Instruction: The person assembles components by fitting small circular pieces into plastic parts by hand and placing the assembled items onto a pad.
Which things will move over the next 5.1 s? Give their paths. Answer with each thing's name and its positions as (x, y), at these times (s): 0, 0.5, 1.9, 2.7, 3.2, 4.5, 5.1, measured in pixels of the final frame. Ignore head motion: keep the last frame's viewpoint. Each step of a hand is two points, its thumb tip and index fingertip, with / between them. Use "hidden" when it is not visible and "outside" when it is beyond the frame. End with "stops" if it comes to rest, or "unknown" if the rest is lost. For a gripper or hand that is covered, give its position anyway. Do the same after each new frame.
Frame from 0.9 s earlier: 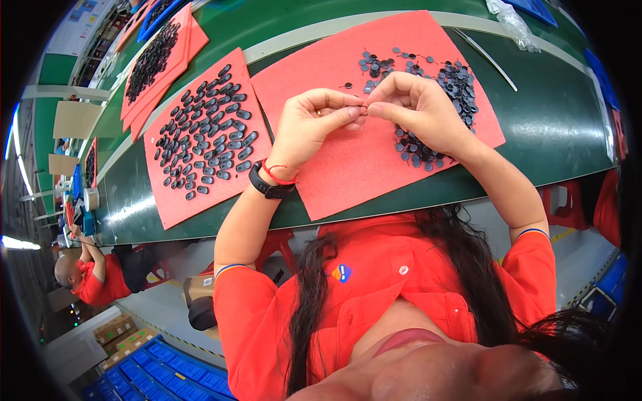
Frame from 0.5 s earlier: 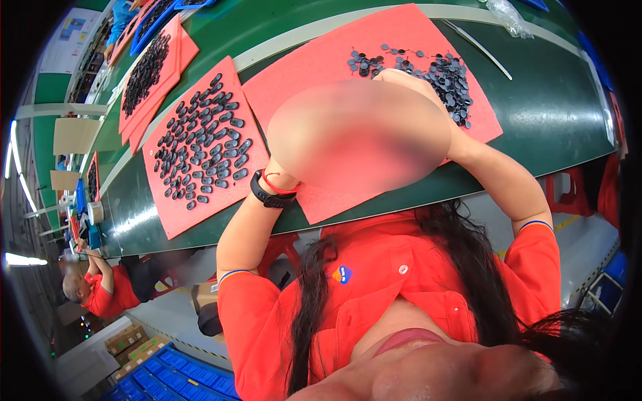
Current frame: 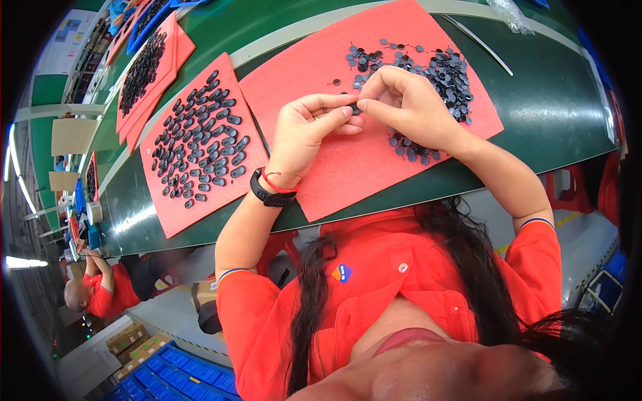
small black oval plastic part: (355, 107) (355, 108) (374, 90) (356, 108) stops
left hand: (346, 110)/(354, 98) (347, 111)/(353, 99) (361, 98)/(365, 95) (353, 113)/(355, 106) (351, 115)/(352, 110) (355, 117)/(355, 116) (355, 116)/(356, 110)
right hand: (368, 103)/(371, 101) (367, 104)/(372, 101) (379, 90)/(375, 79) (366, 106)/(365, 100) (366, 115)/(370, 116) stops

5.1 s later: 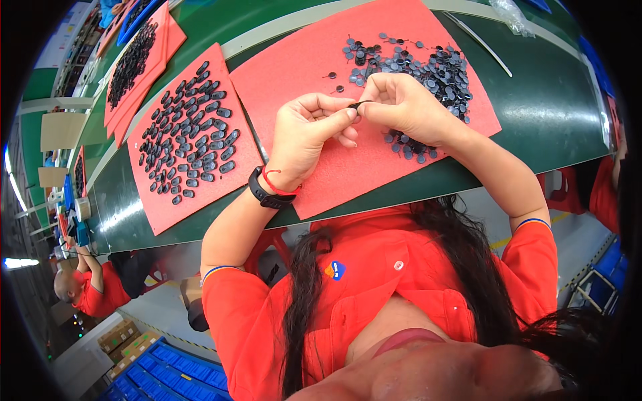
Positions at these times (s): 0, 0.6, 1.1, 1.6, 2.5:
left hand: (351, 111)/(352, 104) (347, 104)/(351, 94) (343, 103)/(346, 96) (337, 99)/(341, 92) (335, 110)/(331, 105)
right hand: (361, 110)/(369, 111) (361, 101)/(369, 104) (362, 102)/(363, 96) (366, 98)/(362, 89) (371, 101)/(370, 94)

